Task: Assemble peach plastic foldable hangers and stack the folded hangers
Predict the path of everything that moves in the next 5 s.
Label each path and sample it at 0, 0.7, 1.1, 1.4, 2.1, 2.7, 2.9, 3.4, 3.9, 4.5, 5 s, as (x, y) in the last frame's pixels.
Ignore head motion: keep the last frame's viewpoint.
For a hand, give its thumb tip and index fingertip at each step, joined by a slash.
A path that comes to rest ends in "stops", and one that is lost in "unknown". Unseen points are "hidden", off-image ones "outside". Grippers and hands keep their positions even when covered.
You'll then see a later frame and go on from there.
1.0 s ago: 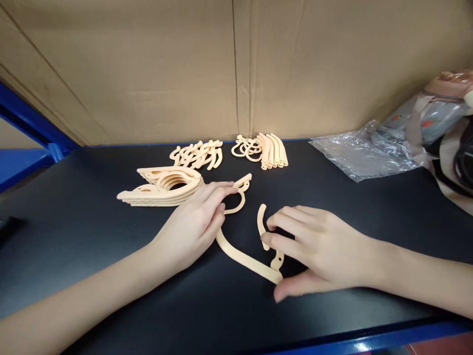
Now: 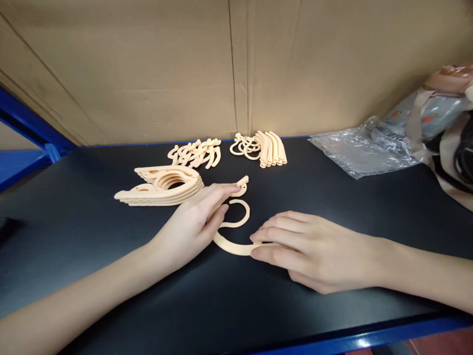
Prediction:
assembled peach foldable hanger: (233, 223) (252, 224) (268, 229) (259, 236) (253, 222) (254, 220) (254, 220) (243, 196) (157, 167) (159, 179) (161, 180)
left hand: (227, 205)/(243, 190) (230, 211)/(249, 200) (245, 235)/(255, 202) (250, 261)/(257, 203) (247, 242)/(251, 199) (247, 237)/(249, 195) (248, 238)/(251, 196) (234, 212)/(239, 175) (144, 180)/(149, 146) (157, 187)/(160, 159) (161, 190)/(163, 160)
right hand: (282, 257)/(256, 257) (286, 206)/(271, 204) (277, 207)/(269, 206) (274, 269)/(247, 214) (273, 219)/(278, 216) (274, 219)/(293, 222) (274, 218)/(289, 223) (296, 171)/(277, 186) (279, 187)/(273, 201) (276, 195)/(273, 206) (275, 197)/(272, 206)

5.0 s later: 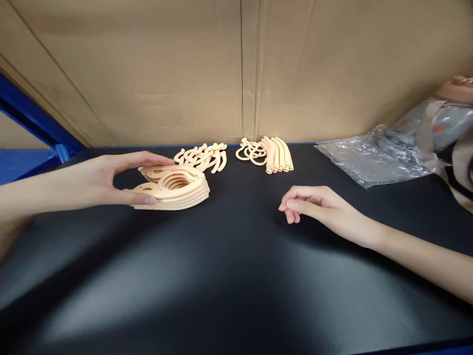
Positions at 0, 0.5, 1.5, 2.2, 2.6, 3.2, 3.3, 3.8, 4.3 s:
left hand: (169, 194)/(171, 163) (154, 196)/(162, 159) (148, 201)/(158, 160) (152, 202)/(159, 160) (156, 201)/(161, 162) (221, 214)/(224, 178) (242, 227)/(246, 195) (251, 183)/(230, 163) (253, 186)/(243, 173)

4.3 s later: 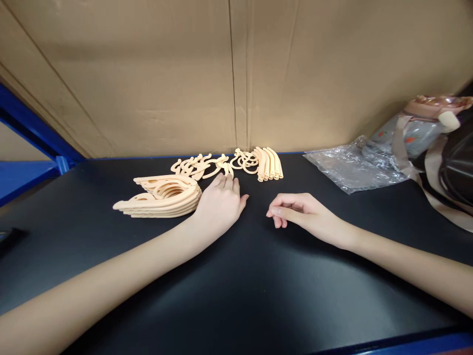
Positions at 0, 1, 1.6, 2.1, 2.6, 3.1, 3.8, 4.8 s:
peach notched hanger end piece: hidden hidden hidden hidden hidden (257, 211) (250, 218) (247, 219)
left hand: (245, 194)/(236, 182) (244, 199)/(233, 178) (240, 201)/(243, 191) (237, 208)/(249, 198) (205, 186)/(209, 166) (151, 207)/(164, 166) (157, 200)/(167, 171) (237, 257)/(248, 230)
right hand: (271, 212)/(269, 221) (270, 213)/(268, 222) (263, 200)/(260, 205) (218, 172)/(229, 171) (223, 154)/(230, 156) (277, 216)/(281, 215) (272, 221)/(275, 222) (244, 184)/(245, 182)

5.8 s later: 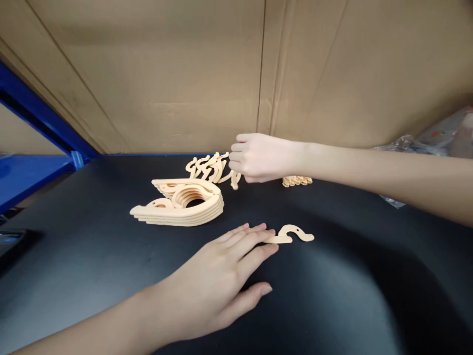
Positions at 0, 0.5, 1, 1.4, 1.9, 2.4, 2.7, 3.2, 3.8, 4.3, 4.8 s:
peach notched hanger end piece: (282, 236) (284, 236) (283, 235) (285, 237) (283, 249) (289, 242) (288, 245) (287, 239) (286, 237) stops
peach notched hanger end piece: (235, 179) (237, 179) (240, 177) (283, 210) (281, 239) (284, 234) (285, 232) (286, 230) stops
peach hanger hook: hidden hidden hidden hidden hidden hidden hidden hidden hidden (267, 167) (297, 227)
left hand: (266, 285)/(280, 250) (267, 282)/(283, 251) (266, 282)/(282, 252) (258, 259)/(272, 257) (261, 244)/(269, 243) (258, 242)/(270, 241) (255, 242)/(269, 240) (256, 241)/(272, 243) (252, 246)/(275, 246) (251, 251)/(273, 250) (250, 246)/(270, 237)
right hand: (241, 169)/(244, 169) (251, 177)/(249, 176) (247, 172)/(251, 175) (288, 208)/(292, 214) (296, 236)/(297, 247) (290, 248)/(287, 239) (307, 248)/(300, 231) (311, 242)/(306, 234) (298, 193)/(297, 189) (268, 169)/(273, 173) (314, 235)/(315, 242)

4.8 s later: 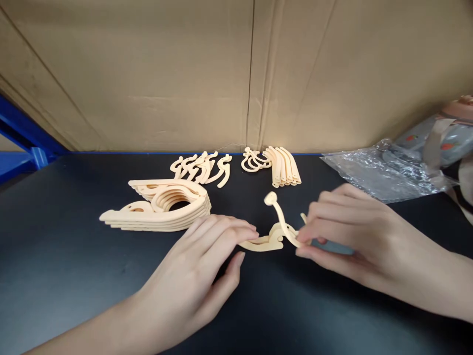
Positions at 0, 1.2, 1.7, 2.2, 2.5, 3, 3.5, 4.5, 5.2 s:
peach notched hanger end piece: (272, 243) (277, 242) (274, 242) (276, 242) (278, 241) (276, 241) (275, 241) (282, 244) (292, 258)
peach notched hanger end piece: (271, 234) (275, 232) (273, 233) (274, 233) (276, 233) (274, 232) (273, 232) (283, 235) (294, 252)
peach hanger hook: (287, 230) (326, 233) (326, 233) (326, 233) (326, 233) (326, 233) (326, 233) (331, 228) (356, 283)
peach curved hanger arm: hidden hidden (296, 165) (310, 150) (294, 177) (263, 203) (262, 205) (272, 211) (272, 211)
peach curved hanger arm: hidden hidden (301, 163) (312, 144) (293, 172) (259, 196) (258, 199) (268, 205) (268, 205)
left hand: (237, 252)/(259, 242) (238, 251)/(261, 245) (238, 254)/(261, 246) (240, 254)/(262, 247) (244, 255)/(264, 248) (243, 260)/(264, 252) (243, 259)/(263, 255) (259, 280)/(279, 273) (311, 295)/(323, 267)
right hand: (304, 238)/(305, 246) (298, 165)/(306, 165) (292, 162)/(297, 160) (305, 148)/(312, 143) (290, 186)/(291, 178) (266, 206)/(265, 197) (263, 211)/(264, 200) (333, 229)/(347, 240) (364, 263)/(368, 273)

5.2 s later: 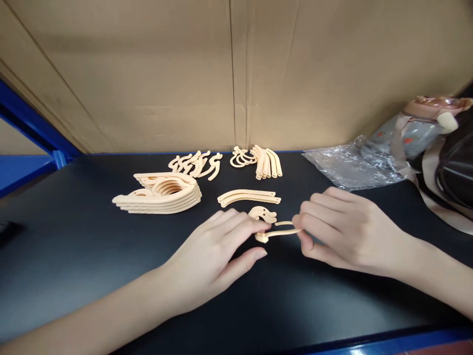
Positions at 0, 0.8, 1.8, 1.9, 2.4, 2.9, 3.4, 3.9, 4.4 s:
peach hanger hook: (285, 231) (275, 232) (282, 198) (283, 195) (285, 192) (285, 194) (292, 195) (288, 192) (285, 195)
peach curved hanger arm: (250, 198) (250, 198) (250, 198) (250, 198) (254, 202) (254, 204) (255, 207) (258, 244) (231, 268)
left hand: (260, 244)/(271, 227) (267, 264)/(258, 270) (226, 203)/(224, 202) (224, 202)/(220, 202) (231, 212)/(222, 215) (223, 210)/(220, 214) (224, 211)/(218, 216) (235, 208)/(232, 212) (240, 207)/(241, 213)
right hand: (303, 225)/(308, 234) (280, 246)/(267, 235) (279, 225)/(278, 213) (279, 218)/(279, 207) (280, 213)/(281, 199) (280, 217)/(280, 205) (286, 224)/(283, 206) (288, 216)/(282, 201) (279, 224)/(276, 220)

